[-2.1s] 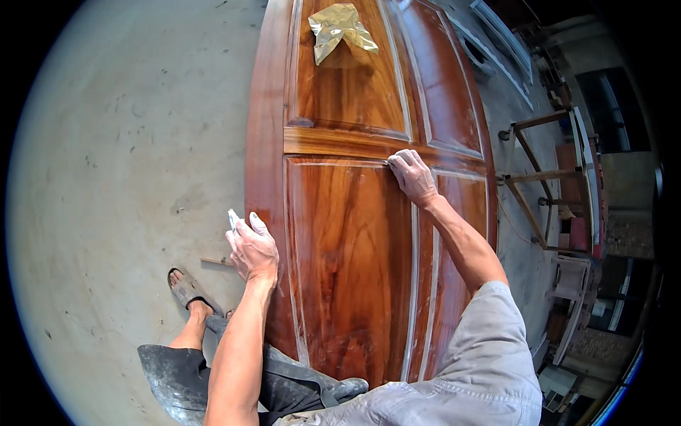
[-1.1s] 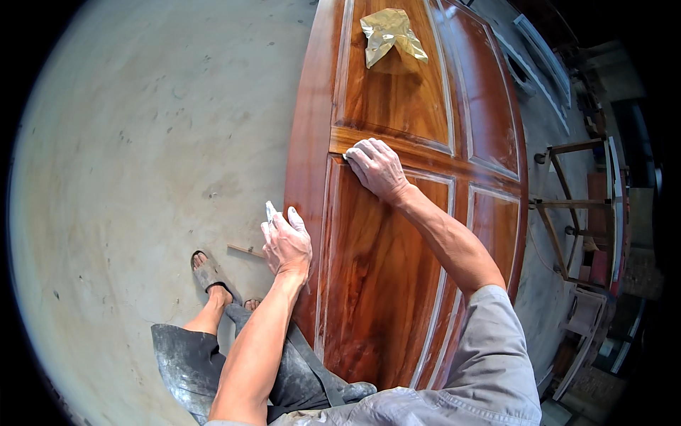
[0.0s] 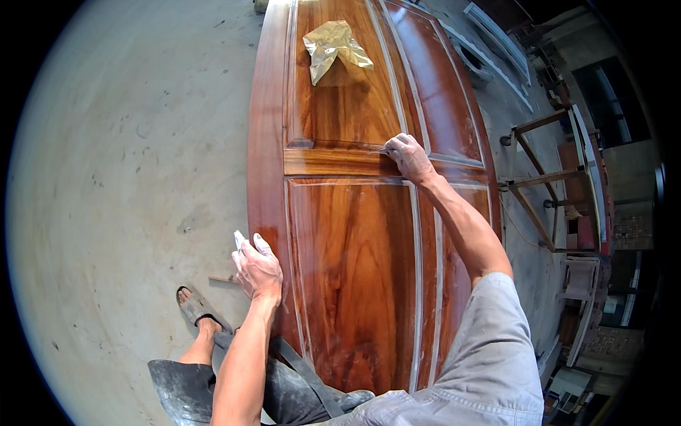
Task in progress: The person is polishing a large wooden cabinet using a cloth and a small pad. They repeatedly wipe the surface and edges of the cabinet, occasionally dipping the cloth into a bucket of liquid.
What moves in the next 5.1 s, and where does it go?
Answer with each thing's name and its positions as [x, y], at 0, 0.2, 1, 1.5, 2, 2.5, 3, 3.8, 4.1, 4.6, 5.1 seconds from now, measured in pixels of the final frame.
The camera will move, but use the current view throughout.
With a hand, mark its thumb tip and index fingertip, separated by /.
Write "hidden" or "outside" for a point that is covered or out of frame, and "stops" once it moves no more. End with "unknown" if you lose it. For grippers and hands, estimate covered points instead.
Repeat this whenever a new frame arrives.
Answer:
small grey sanding pad: [384, 150] [365, 148] [325, 146] [381, 144] [340, 143] [308, 142] [305, 141] [298, 138] [308, 101] [301, 92] [291, 104]
left hand: [256, 237]/[237, 234] [256, 236]/[237, 234] [261, 236]/[245, 238] [258, 236]/[237, 232] [257, 236]/[237, 233] [255, 237]/[235, 233] [256, 238]/[238, 238] [261, 236]/[253, 245] stops
right hand: [391, 149]/[387, 146] [366, 147]/[364, 146] [328, 145]/[325, 145] [383, 149]/[382, 145] [349, 146]/[350, 142] [315, 144]/[316, 140] [307, 143]/[307, 139] [298, 131]/[302, 133] [299, 107]/[307, 108] [296, 85]/[302, 87] [303, 102]/[293, 103]

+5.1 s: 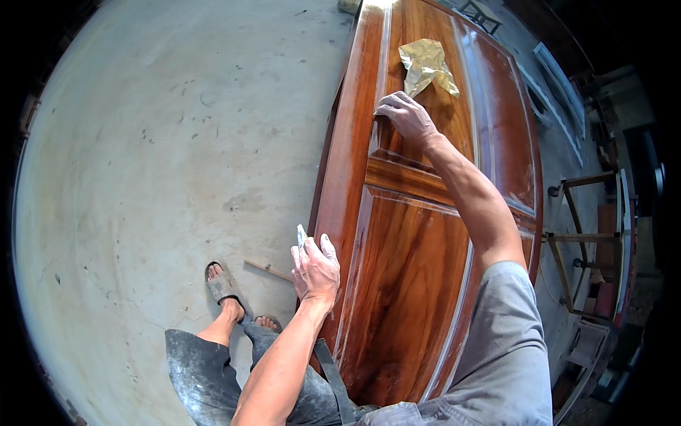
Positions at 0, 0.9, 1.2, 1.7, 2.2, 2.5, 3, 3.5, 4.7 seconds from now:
small grey sanding pad: [378, 113] [377, 139] [396, 155] [364, 182] [428, 265] stops
folded white sanding cloth: [301, 234] [303, 234] [299, 234] [297, 235] [293, 224] [326, 310] [353, 378] [355, 377] [334, 369]
left hand: [324, 237]/[311, 242] [324, 237]/[308, 236] [323, 235]/[311, 241] [321, 235]/[309, 243] [318, 231]/[303, 224] [316, 315]/[325, 300] [337, 378]/[341, 355] [359, 393]/[350, 355] [330, 379]/[336, 350]
right hand: [390, 114]/[379, 112] [382, 143]/[374, 137] [400, 163]/[394, 156] [379, 187]/[372, 182] [373, 339]/[379, 323] [356, 397]/[353, 391] [365, 377]/[360, 371] [355, 365]/[349, 374] [440, 271]/[457, 256]

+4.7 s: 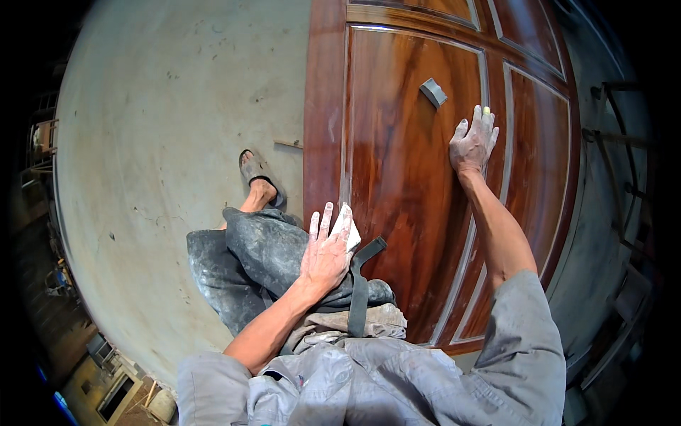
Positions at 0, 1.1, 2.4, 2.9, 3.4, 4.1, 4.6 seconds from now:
folded white sanding cloth: [349, 231] [351, 179] [350, 209] [348, 134] [346, 107] [345, 48] [347, 72]
left hand: [348, 246]/[347, 206] [347, 201]/[345, 159] [345, 213]/[343, 173] [350, 152]/[343, 116] [342, 123]/[340, 86] [339, 63]/[337, 34] [345, 77]/[341, 49]
right hand: [462, 121]/[478, 105] [461, 124]/[477, 107] [462, 126]/[479, 109] [459, 129]/[476, 110] [458, 130]/[475, 111] stops

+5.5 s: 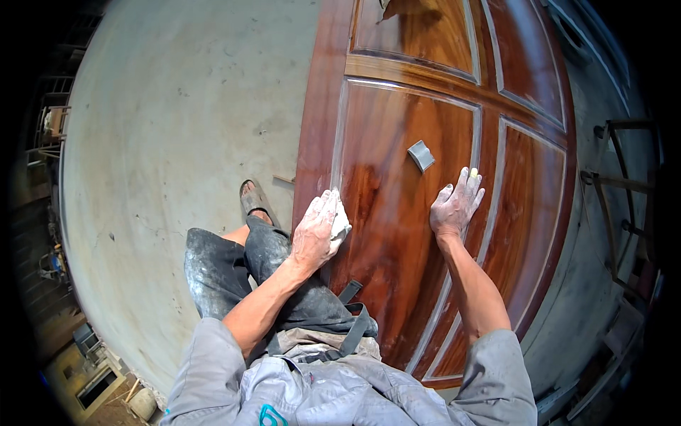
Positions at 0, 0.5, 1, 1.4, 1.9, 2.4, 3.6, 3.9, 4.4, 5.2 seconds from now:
folded white sanding cloth: [340, 220] [337, 183] [342, 168] [348, 139] [348, 100] [350, 118] [342, 155] [335, 230] [343, 222] [343, 99]
left hand: [336, 222]/[335, 191] [331, 196]/[338, 169] [335, 171]/[341, 145] [338, 144]/[345, 118] [344, 111]/[344, 87] [342, 123]/[345, 99] [338, 182]/[336, 155] [333, 238]/[334, 211] [342, 224]/[335, 198] [344, 99]/[368, 87]

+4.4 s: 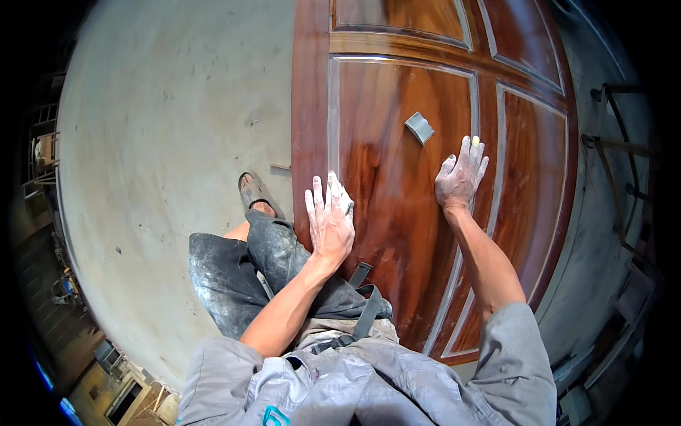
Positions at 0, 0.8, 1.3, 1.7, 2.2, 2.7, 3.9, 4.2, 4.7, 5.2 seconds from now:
folded white sanding cloth: [347, 202] [333, 77] [376, 79] [380, 82] [407, 84] [423, 90] [358, 81] [367, 87] [404, 87] [445, 94]
left hand: [347, 204]/[336, 178] [334, 77]/[358, 62] [368, 79]/[400, 68] [371, 85]/[402, 73] [392, 83]/[422, 73] [415, 88]/[441, 80] [348, 79]/[381, 67] [356, 87]/[386, 75] [401, 87]/[425, 75] [432, 95]/[454, 85]
right hand: [451, 158]/[467, 136] [453, 181]/[468, 150] unknown

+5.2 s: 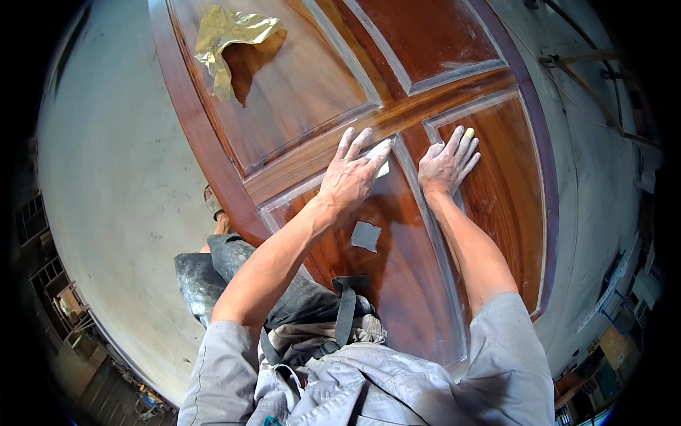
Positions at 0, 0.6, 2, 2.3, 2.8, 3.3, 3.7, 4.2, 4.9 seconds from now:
folded white sanding cloth: [381, 163] [265, 177] [307, 154] [342, 133] [336, 136] [283, 170] [279, 175] [356, 132] [284, 184]
left hand: [369, 172]/[387, 147] [267, 175]/[275, 158] [300, 163]/[316, 131] [329, 146]/[343, 114] [327, 147]/[345, 118] [282, 167]/[296, 144] [284, 170]/[300, 144] [347, 134]/[364, 110] [280, 182]/[270, 160]

